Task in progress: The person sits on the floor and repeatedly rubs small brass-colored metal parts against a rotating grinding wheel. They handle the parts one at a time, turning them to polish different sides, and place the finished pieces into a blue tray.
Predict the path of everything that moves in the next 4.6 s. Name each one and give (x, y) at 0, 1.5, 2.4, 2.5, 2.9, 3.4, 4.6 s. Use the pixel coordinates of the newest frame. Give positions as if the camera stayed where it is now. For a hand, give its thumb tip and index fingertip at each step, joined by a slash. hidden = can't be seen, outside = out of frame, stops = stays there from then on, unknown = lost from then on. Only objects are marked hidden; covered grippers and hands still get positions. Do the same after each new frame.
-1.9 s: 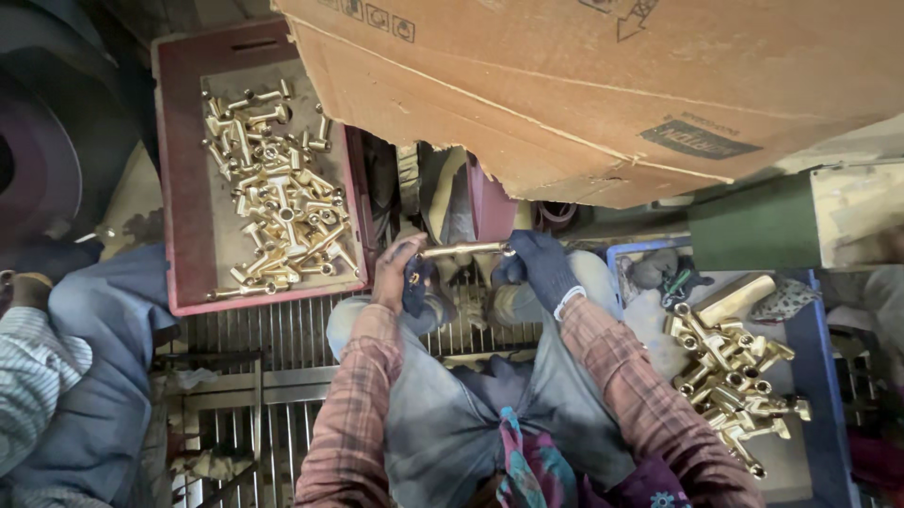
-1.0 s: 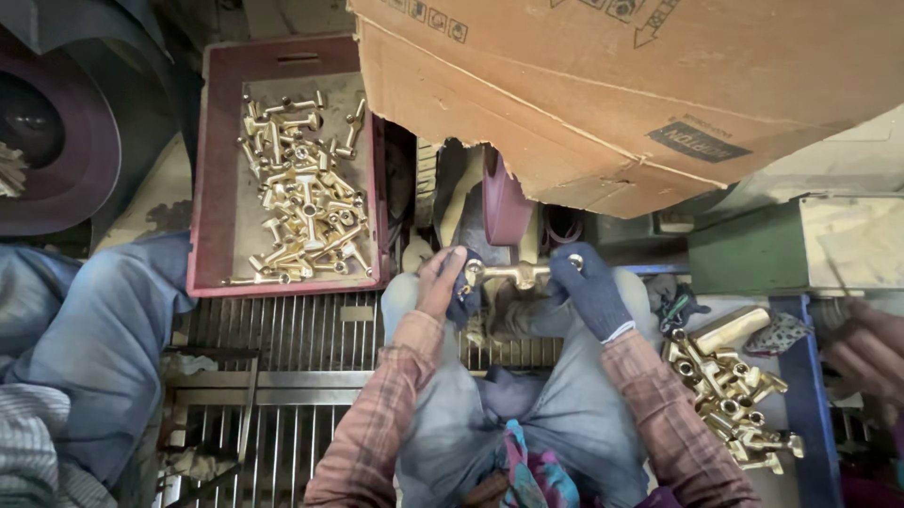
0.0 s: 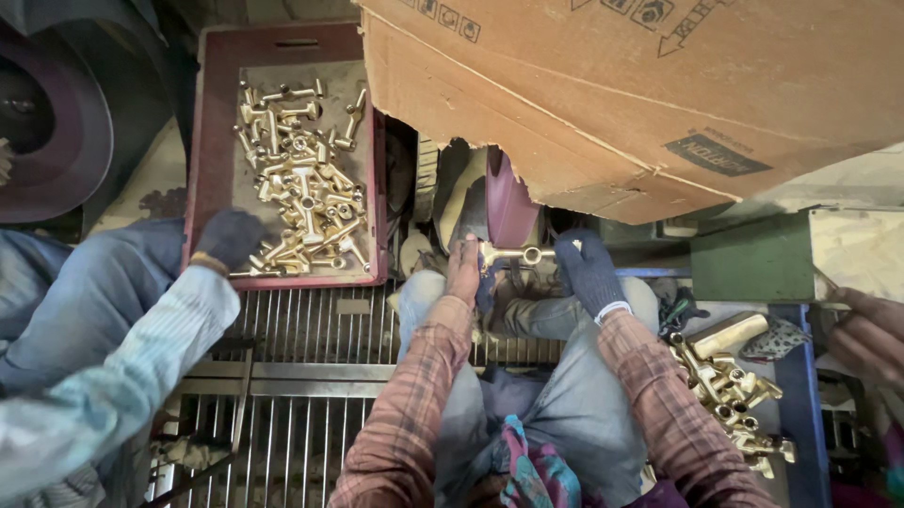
brass faucet body with center port: (530, 255) (542, 270) (524, 246) (527, 252) (521, 295) (485, 254) (484, 245)
left hand: (470, 236)/(477, 239) (472, 249)/(476, 253) (468, 233)/(483, 248) (471, 232)/(488, 251) (461, 287)/(459, 276) (433, 236)/(429, 233) (438, 232)/(431, 233)
right hand: (561, 243)/(562, 242) (577, 274)/(584, 251) (553, 236)/(555, 252) (552, 239)/(551, 251) (575, 301)/(564, 280) (533, 259)/(536, 235) (538, 239)/(527, 239)

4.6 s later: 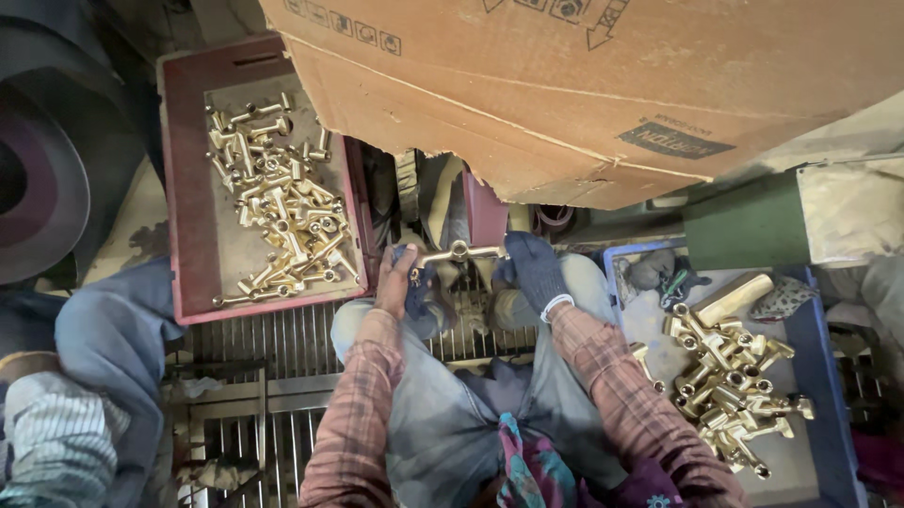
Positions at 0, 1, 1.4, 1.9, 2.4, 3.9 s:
brass faucet body with center port: (459, 253) (464, 280) (458, 254) (455, 247) (492, 299) (509, 256)
left hand: (412, 246)/(407, 247) (414, 286)/(407, 274) (415, 252)/(412, 244) (412, 242)/(420, 239) (443, 329)/(444, 307) (450, 245)/(454, 251)
right hand: (510, 239)/(500, 241) (523, 280)/(515, 262) (510, 250)/(504, 233) (503, 238)/(497, 250) (531, 273)/(523, 260) (534, 250)/(537, 236)

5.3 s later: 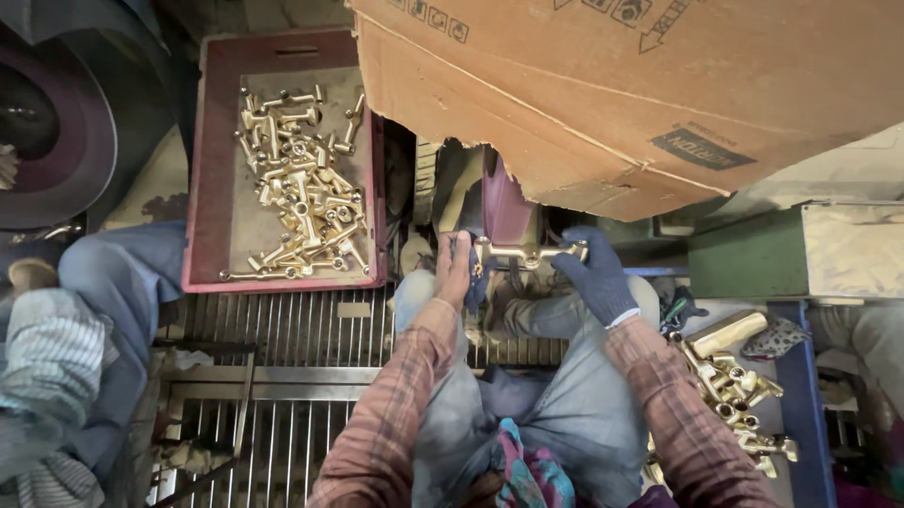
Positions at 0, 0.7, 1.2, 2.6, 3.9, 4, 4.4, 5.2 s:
brass faucet body with center port: (530, 254) (527, 257) (531, 250) (479, 259) (479, 254) (479, 253) (482, 260) (530, 260)
left hand: (465, 235)/(469, 240) (472, 241)/(488, 258) (467, 232)/(472, 236) (438, 245)/(433, 246) (439, 247)/(441, 240) (436, 241)/(442, 237) (438, 246)/(443, 259) (469, 239)/(479, 247)
right hand: (559, 258)/(570, 237) (559, 244)/(558, 259) (560, 252)/(568, 236) (533, 254)/(529, 245) (537, 253)/(524, 246) (535, 249)/(524, 252) (534, 245)/(533, 260) (564, 262)/(566, 247)

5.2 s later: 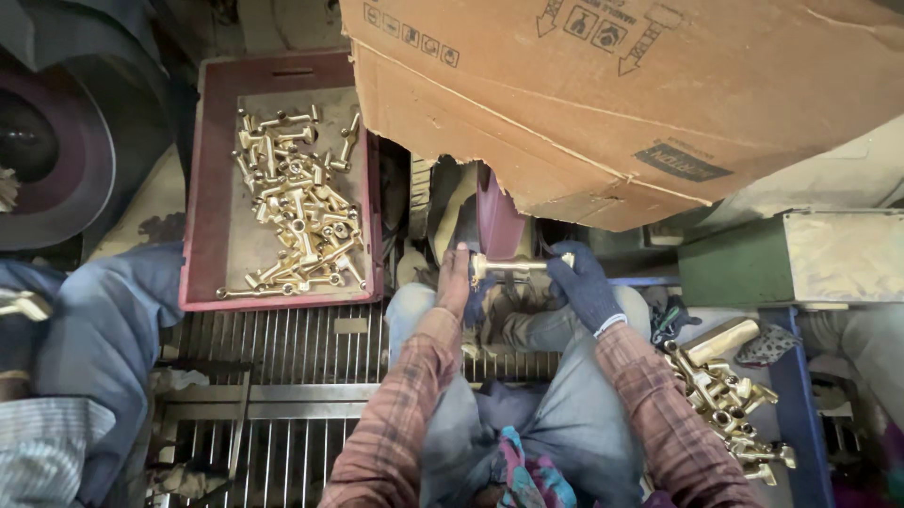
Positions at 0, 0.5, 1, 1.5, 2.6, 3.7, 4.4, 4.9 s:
brass faucet body with center port: (520, 265) (514, 262) (520, 266) (520, 259) (486, 276) (466, 258) (472, 259) (468, 254)
left hand: (461, 246)/(471, 255) (465, 246)/(474, 251) (463, 253)/(482, 267) (461, 242)/(466, 250) (447, 275)/(434, 263) (421, 235)/(424, 253) (429, 248)/(434, 243) (426, 241)/(425, 245)
right hand: (552, 264)/(554, 252) (545, 249)/(547, 263) (552, 253)/(554, 269) (552, 264)/(558, 246) (544, 281)/(534, 264) (516, 253)/(509, 258) (523, 259)/(513, 251) (510, 253)/(506, 269)

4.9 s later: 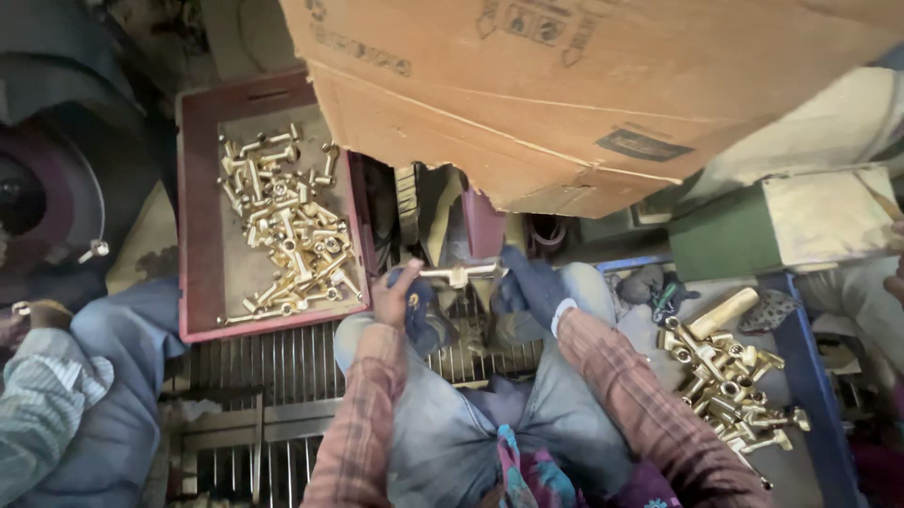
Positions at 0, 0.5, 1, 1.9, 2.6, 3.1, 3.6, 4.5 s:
brass faucet body with center port: (458, 272) (302, 227) hidden hidden hidden hidden hidden hidden
brass faucet body with flared end: hidden hidden hidden (516, 351) (521, 296) (506, 271) stops
left hand: (414, 265)/(415, 267) (303, 237)/(285, 228) (389, 331)/(362, 329) (461, 303)/(473, 300) (451, 285)/(467, 284) (453, 275)/(456, 275) (454, 274)/(461, 270) (453, 271)/(460, 267)
right hand: (499, 267)/(499, 283) (674, 298)/(661, 290) (698, 321)/(703, 317) (554, 363)/(548, 312) (558, 293)/(555, 278) (531, 264)/(532, 251) (538, 274)/(541, 261) (537, 275)/(542, 262)

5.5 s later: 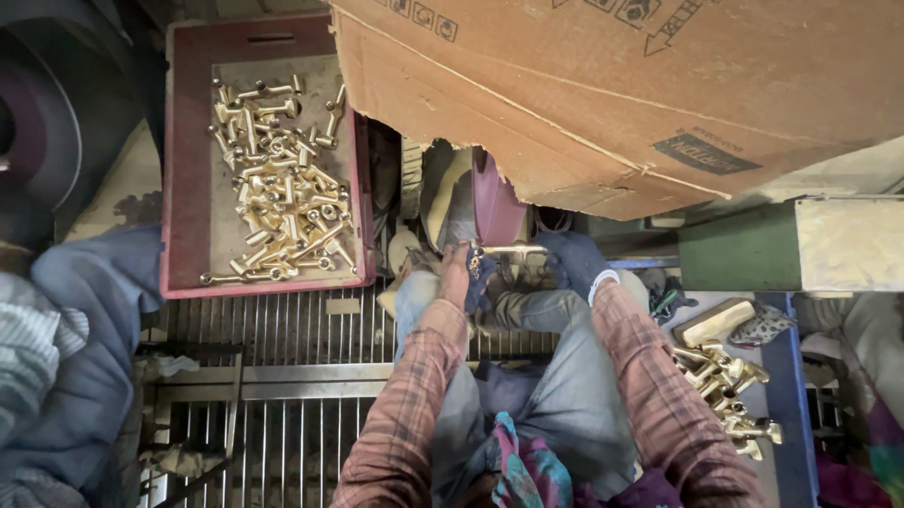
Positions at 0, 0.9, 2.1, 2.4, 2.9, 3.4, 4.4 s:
brass faucet body with flared end: (511, 250) (519, 251) (478, 267) (474, 258) (468, 254) (469, 250) (480, 268)
left hand: (462, 241)/(469, 245) (461, 235)/(466, 237) (423, 263)/(420, 257) (421, 251)/(420, 248) (414, 243)/(415, 240) (417, 243)/(418, 238) (423, 266)/(418, 257)
right hand: (542, 235)/(550, 252) (550, 252)/(554, 240) (531, 274)/(530, 243) (520, 259)/(522, 238) (519, 254)/(516, 240) (521, 239)/(512, 237) (541, 275)/(533, 253)

